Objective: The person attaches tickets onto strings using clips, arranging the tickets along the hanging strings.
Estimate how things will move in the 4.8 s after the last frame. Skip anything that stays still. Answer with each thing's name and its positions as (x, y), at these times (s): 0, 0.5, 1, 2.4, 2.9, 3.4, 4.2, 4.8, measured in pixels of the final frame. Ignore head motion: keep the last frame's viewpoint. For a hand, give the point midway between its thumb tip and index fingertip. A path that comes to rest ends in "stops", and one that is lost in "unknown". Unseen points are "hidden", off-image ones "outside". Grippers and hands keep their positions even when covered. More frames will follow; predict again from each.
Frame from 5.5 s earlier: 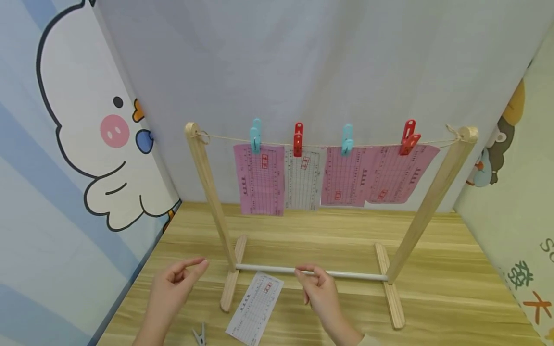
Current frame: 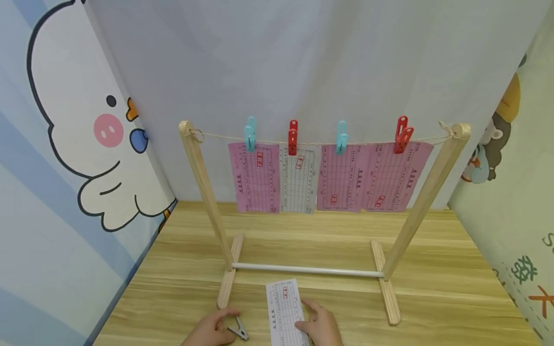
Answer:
white paper ticket with red stamp: (286, 313) (287, 313) (287, 313) (287, 317) (289, 305) (286, 304) (276, 282) (269, 266)
gray clothespin: (241, 332) (246, 331) (248, 329) (245, 317) (246, 316) (239, 297) (223, 263) (222, 249)
left hand: (239, 317) (240, 318) (243, 314) (242, 301) (243, 298) (238, 283) (226, 255) (223, 241)
right hand: (294, 304) (293, 305) (295, 309) (295, 312) (294, 310) (294, 306) (287, 286) (279, 274)

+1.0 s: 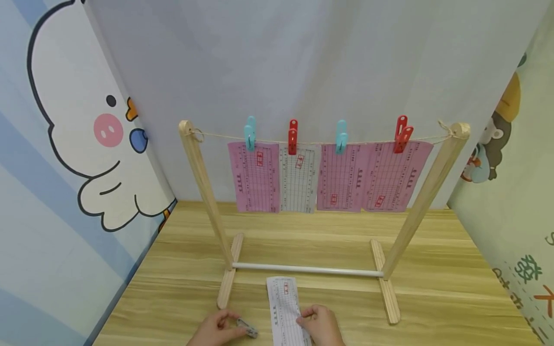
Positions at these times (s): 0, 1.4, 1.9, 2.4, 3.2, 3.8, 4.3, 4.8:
white paper ticket with red stamp: (287, 312) (287, 317) (289, 305) (286, 304) (276, 282) (269, 266) (264, 254) (261, 243)
gray clothespin: (248, 329) (245, 317) (246, 315) (239, 297) (223, 263) (222, 248) (217, 230) (218, 207)
left hand: (243, 314) (242, 301) (243, 298) (238, 283) (226, 254) (223, 240) (220, 222) (217, 198)
right hand: (295, 309) (295, 312) (294, 309) (294, 306) (287, 286) (279, 274) (275, 265) (272, 253)

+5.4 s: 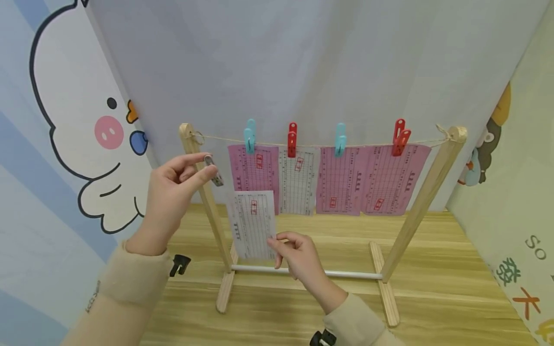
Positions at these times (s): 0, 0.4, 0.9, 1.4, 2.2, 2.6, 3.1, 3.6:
white paper ticket with red stamp: (254, 225) (248, 210) (237, 193) (228, 185) (224, 181) (224, 181) (225, 181) hidden
gray clothespin: (214, 173) (211, 153) (212, 132) (211, 131) (216, 138) (216, 139) (217, 140) hidden
left hand: (214, 163) (213, 143) (214, 120) (214, 116) (221, 121) (221, 124) (223, 128) unknown
right hand: (266, 237) (262, 223) (252, 210) (244, 202) (241, 198) stops

